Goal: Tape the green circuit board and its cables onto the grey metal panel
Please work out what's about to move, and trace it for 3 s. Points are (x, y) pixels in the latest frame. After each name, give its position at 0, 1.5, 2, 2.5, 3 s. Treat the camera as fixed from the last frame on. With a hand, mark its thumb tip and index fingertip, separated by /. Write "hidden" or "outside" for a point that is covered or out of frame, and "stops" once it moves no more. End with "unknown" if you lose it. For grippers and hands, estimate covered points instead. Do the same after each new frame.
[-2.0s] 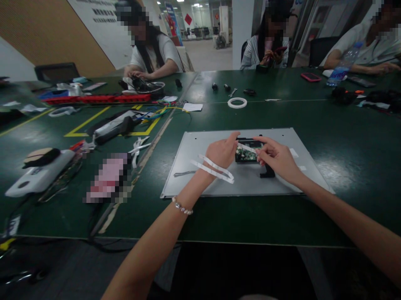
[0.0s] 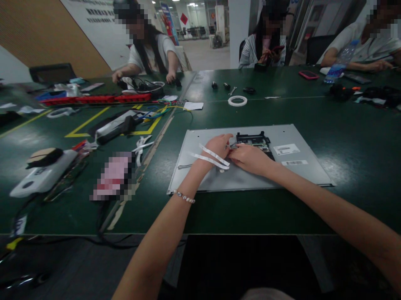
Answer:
white tape strip: (215, 155) (220, 159) (247, 145) (272, 158) (271, 159)
white tape strip: (210, 161) (215, 164) (215, 163) (230, 176) (231, 176)
left hand: (226, 147)/(233, 138) (230, 140)/(234, 133) (230, 140)/(233, 133) (258, 161)/(270, 159) (259, 165)/(270, 165)
right hand: (233, 160)/(228, 161) (236, 168)/(232, 159) (264, 146)/(259, 144) (282, 154)/(279, 149) (280, 158)/(280, 149)

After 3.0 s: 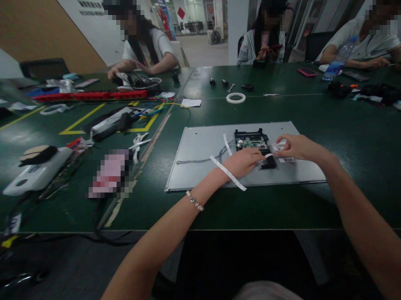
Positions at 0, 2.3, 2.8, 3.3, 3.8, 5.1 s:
white tape strip: (228, 173) (229, 167) (267, 120) (262, 128) (259, 133) (263, 136)
right hand: (277, 155)/(277, 146) (246, 176)/(245, 185) (278, 131)/(279, 129) (270, 131)/(270, 129) (266, 136)/(266, 134) (279, 140)/(277, 137)

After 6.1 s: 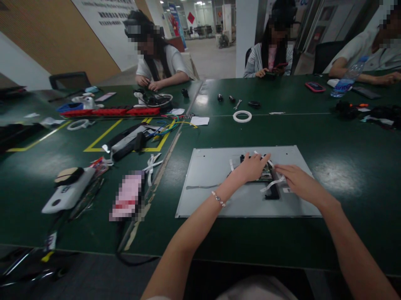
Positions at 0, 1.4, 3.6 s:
white tape strip: (270, 163) (273, 168) (270, 175)
left hand: (261, 165)/(271, 156) (263, 166)/(265, 157) (244, 179)/(246, 171)
right hand: (285, 178)/(273, 170) (287, 190)/(278, 180) (282, 212)/(275, 188)

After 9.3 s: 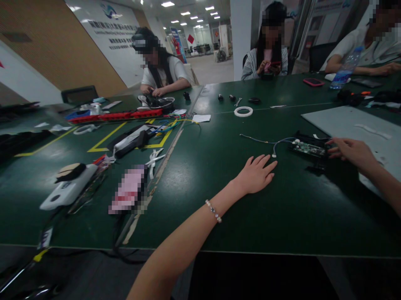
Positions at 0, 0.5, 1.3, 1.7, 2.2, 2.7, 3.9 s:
white tape strip: hidden (336, 138) (263, 168) (265, 169) (266, 170) (261, 168) (267, 170)
white tape strip: (379, 158) (379, 158) (379, 158) (383, 169) (400, 166) (257, 180) (262, 182)
right hand: (332, 140)/(328, 145) (343, 134)/(338, 138) (284, 158)/(283, 162) (385, 162)/(393, 158) (378, 166)/(383, 166) (264, 182)/(263, 180) (373, 136)/(384, 134)

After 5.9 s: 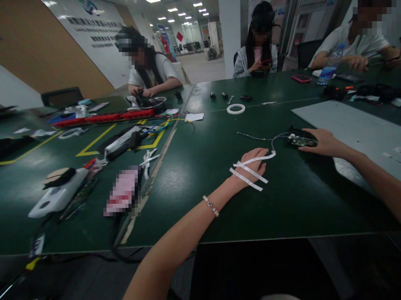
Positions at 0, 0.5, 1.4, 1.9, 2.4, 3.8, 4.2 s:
grey metal panel: (355, 130) (355, 130) (344, 139) (339, 143) (319, 151) (269, 162) (265, 164)
green circuit board with black bracket and cables: (303, 139) (277, 159) (280, 160) (280, 160) (272, 150) (255, 154) (254, 154)
white tape strip: (257, 158) (254, 157) (253, 155) (256, 154) (244, 144) (231, 149) (230, 147)
white tape strip: (253, 172) (252, 172) (251, 167) (255, 165) (241, 158) (229, 159) (228, 157)
white tape strip: (246, 179) (244, 178) (244, 173) (248, 169) (234, 164) (223, 163) (221, 161)
left hand: (264, 164)/(269, 150) (274, 174)/(267, 141) (272, 176)/(266, 140) (275, 175)/(270, 139) (268, 167)/(265, 129) (250, 168)/(251, 137) (248, 168)/(251, 137)
right hand: (298, 148)/(302, 133) (287, 162)/(281, 138) unknown

